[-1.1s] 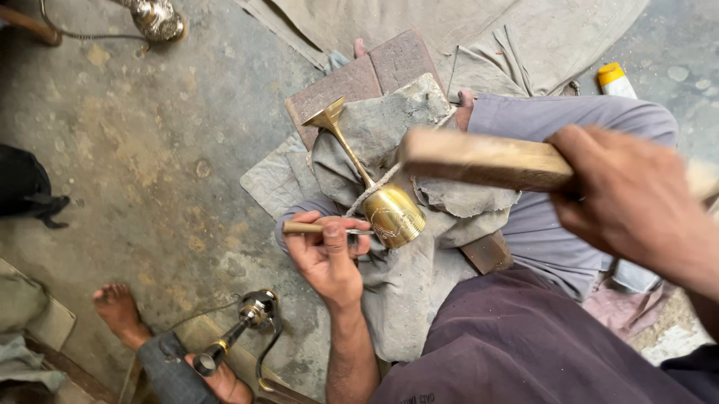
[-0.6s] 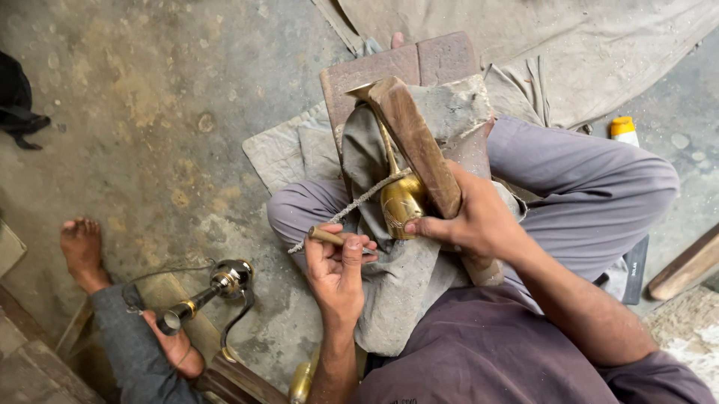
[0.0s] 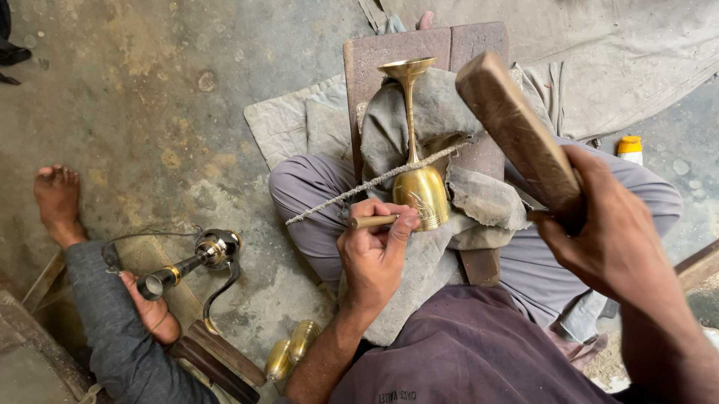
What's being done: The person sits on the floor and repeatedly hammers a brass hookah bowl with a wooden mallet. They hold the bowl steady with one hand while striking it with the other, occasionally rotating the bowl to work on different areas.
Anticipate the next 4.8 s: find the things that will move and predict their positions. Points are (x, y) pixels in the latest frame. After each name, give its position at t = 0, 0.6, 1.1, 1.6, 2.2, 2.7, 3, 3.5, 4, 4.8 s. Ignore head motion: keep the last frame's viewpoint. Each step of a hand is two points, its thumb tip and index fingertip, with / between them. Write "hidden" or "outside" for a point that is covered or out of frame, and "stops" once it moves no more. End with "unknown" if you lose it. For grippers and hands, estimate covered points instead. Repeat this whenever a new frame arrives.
wooden mallet stick: (545, 163) (543, 234) (563, 254) (529, 277) (575, 248) (542, 268) (581, 241) (689, 137) (580, 175) (592, 167)
small engraving chisel: (384, 220) hidden hidden (387, 236) (389, 237) (391, 238) (369, 208) (421, 195) (413, 201) (402, 210)
left hand: (409, 218)/(396, 211) (416, 232)/(398, 218) (423, 230)/(405, 218) (416, 223)/(398, 221) (423, 230)/(411, 221) (420, 220)/(402, 217) (398, 214)/(368, 193) (436, 207)/(423, 182) (436, 204)/(426, 177) (422, 215)/(411, 204)
right hand: (532, 215)/(558, 150) (519, 238)/(463, 188) (525, 280)/(477, 234) (534, 264)/(492, 228) (552, 255)/(521, 215) (558, 250)/(541, 214) (612, 237)/(624, 173) (591, 184)/(601, 132) (630, 182)/(616, 138) (615, 181)/(616, 127)

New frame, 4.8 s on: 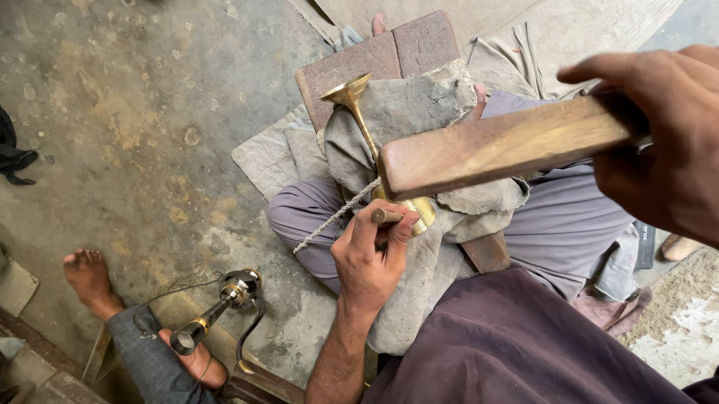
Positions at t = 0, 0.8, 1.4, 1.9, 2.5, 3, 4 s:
wooden mallet stick: (567, 129) (560, 119) (564, 147) (606, 129) (608, 129) (515, 156) (531, 188)
small engraving chisel: (392, 217) (394, 212) (410, 201) (426, 190) (381, 212) hidden hidden
left hand: (412, 217)/(399, 209) (415, 217)/(398, 206) (422, 212)/(408, 188) (440, 208)/(427, 178) (406, 213)/(395, 206) (413, 222)/(405, 216) (430, 234)/(416, 216)
right hand: (596, 137)/(579, 85) (549, 129)/(535, 103) (589, 137)/(575, 104) (597, 146)/(595, 109) (622, 140)/(613, 102) (534, 154)/(501, 116) (548, 184)/(525, 133)

